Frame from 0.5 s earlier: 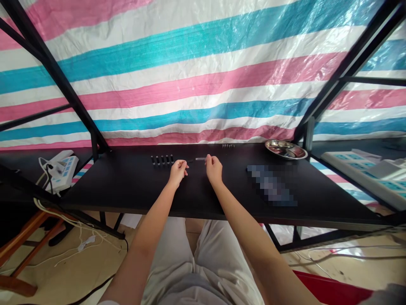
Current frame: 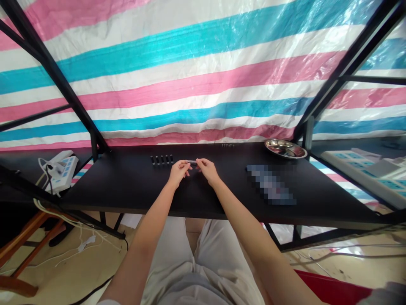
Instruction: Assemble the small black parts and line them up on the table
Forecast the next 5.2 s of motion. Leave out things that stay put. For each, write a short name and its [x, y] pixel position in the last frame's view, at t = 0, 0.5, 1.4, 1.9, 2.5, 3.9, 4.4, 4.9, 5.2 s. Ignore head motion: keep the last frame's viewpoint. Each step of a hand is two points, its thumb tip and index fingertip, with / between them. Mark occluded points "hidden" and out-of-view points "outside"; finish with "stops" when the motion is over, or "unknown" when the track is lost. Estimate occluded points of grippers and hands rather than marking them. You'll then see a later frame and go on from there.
small black cylindrical part: [171, 159] [171, 159] [171, 159] [171, 159] [171, 159] [171, 159] [181, 160] [192, 160] [191, 163]
small clear tube: [193, 162] [188, 158] [191, 165] [207, 147] stops
left hand: [191, 163]/[189, 164] [188, 162]/[188, 162] [185, 161]/[187, 162] [189, 168]/[192, 168] [192, 169]/[195, 169] [182, 165]/[177, 154] [176, 160]/[174, 155] [193, 162]/[192, 158] [193, 164]/[194, 161]
right hand: [196, 159]/[195, 164] [191, 165]/[190, 167] [190, 167]/[190, 166] [203, 151]/[205, 151] [202, 148]/[203, 148] [211, 151]/[212, 147] [208, 156]/[208, 152] [199, 157]/[198, 164] [199, 158]/[200, 168]

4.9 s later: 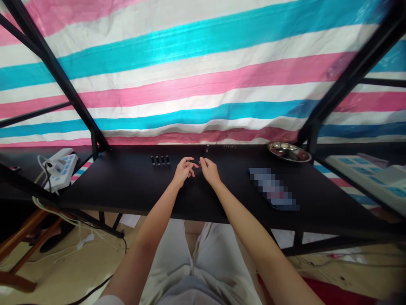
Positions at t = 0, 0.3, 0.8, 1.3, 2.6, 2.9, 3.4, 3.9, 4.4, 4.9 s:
small black cylindrical part: [193, 162] [192, 164] [195, 167] [191, 165] [193, 173] [191, 174] hidden hidden hidden hidden
small clear tube: hidden hidden hidden [196, 165] [195, 170] [201, 166] [211, 160] [208, 148] stops
left hand: [194, 164]/[193, 160] [194, 165]/[195, 163] [191, 163]/[193, 169] [187, 161]/[188, 170] [193, 169]/[192, 171] [189, 168]/[189, 168] [186, 173]/[186, 175] [183, 172]/[183, 175] [187, 175]/[187, 177] [187, 176]/[187, 178]
right hand: [201, 159]/[199, 166] [201, 160]/[201, 170] [200, 161]/[200, 171] [199, 161]/[199, 170] [194, 173]/[193, 175] [194, 175]/[191, 174] [210, 163]/[211, 163] [208, 152]/[209, 153] [202, 151]/[203, 151] [204, 153]/[205, 152]

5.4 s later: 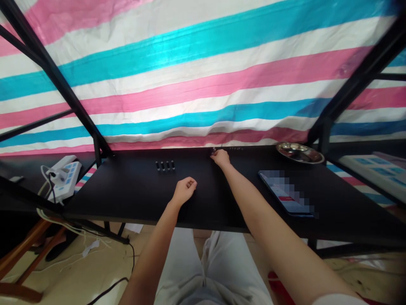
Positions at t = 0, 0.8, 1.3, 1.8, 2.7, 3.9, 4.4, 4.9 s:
small black cylindrical part: [173, 165] hidden hidden [205, 156] [205, 156] [201, 159] [200, 161] [199, 167]
small clear tube: hidden hidden hidden hidden hidden [210, 163] [208, 167] [223, 165]
left hand: [196, 183]/[196, 185] [180, 172]/[173, 161] [176, 167]/[177, 163] [205, 157]/[208, 154] [206, 161]/[203, 157] [198, 158]/[196, 165] [208, 166]/[204, 166] [204, 171]/[202, 170]
right hand: [212, 157]/[213, 156] [218, 165]/[217, 163] [218, 169]/[217, 169] [222, 157]/[214, 167] [217, 150]/[220, 166] [215, 161]/[214, 165] [208, 172]/[206, 170] [222, 168]/[221, 168]

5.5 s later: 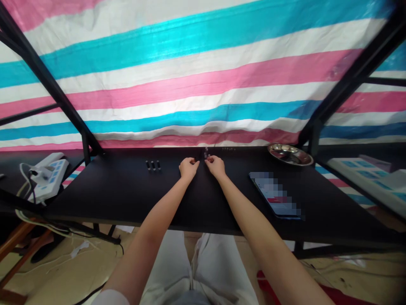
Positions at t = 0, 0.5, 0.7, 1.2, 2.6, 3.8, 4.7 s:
small black cylindrical part: [159, 165] [159, 165] [159, 165] [159, 165] [172, 163] [183, 164] [188, 172]
small clear tube: hidden hidden hidden hidden hidden [196, 164] [187, 168]
left hand: [198, 162]/[197, 162] [201, 159]/[200, 159] [202, 158]/[200, 158] [202, 159]/[199, 158] [175, 163]/[174, 162] [182, 166]/[183, 165] [189, 171]/[189, 170]
right hand: [206, 161]/[206, 161] [206, 160]/[206, 160] [206, 160]/[206, 160] [206, 160]/[206, 160] [201, 167]/[198, 166] [203, 167]/[200, 171] [192, 175]/[189, 173]

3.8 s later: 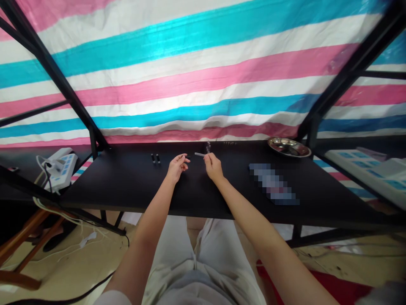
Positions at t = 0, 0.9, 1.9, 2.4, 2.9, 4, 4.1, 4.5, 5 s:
small black cylindrical part: [187, 156] [191, 163] [191, 161] [191, 161] [187, 157] [190, 160] [190, 160] [198, 155] [202, 152]
small clear tube: [199, 154] [191, 158] [195, 160] [197, 158] [208, 154] [207, 150] stops
left hand: [186, 156]/[187, 155] [193, 160]/[193, 160] [194, 163]/[195, 159] [195, 163]/[195, 159] [190, 159]/[189, 155] [192, 163]/[191, 160] [193, 163]/[192, 160] [199, 158]/[199, 156] [203, 154]/[202, 153]
right hand: [206, 157]/[203, 161] [195, 165]/[192, 163] [195, 164]/[192, 165] [197, 162]/[195, 162] [206, 159]/[202, 158] [208, 154]/[210, 155] stops

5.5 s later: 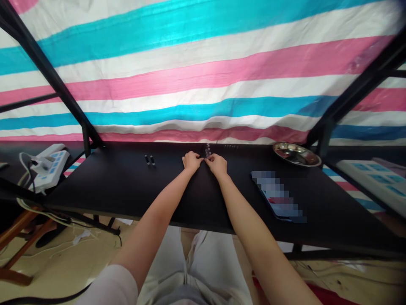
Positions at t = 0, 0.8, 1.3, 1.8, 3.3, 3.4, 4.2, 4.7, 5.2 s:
small black cylindrical part: [153, 161] [153, 161] [153, 161] [156, 159] [184, 162] [184, 162] [185, 166] [184, 166] [180, 163]
small clear tube: hidden hidden hidden hidden [194, 162] [197, 160] [186, 161] [188, 163] [206, 158]
left hand: [204, 158]/[201, 157] [186, 163]/[186, 158] [160, 160]/[145, 153] [162, 161]/[153, 155] [182, 161]/[183, 163] [181, 161]/[182, 162] [187, 167]/[186, 165] [188, 168]/[187, 165] [183, 164]/[182, 162]
right hand: [205, 159]/[208, 160] [205, 160]/[207, 160] [208, 162]/[208, 164] [199, 166]/[197, 167] [202, 161]/[202, 168] [204, 160]/[203, 166] [188, 170]/[187, 171] [188, 169]/[186, 169] [205, 163]/[205, 163]

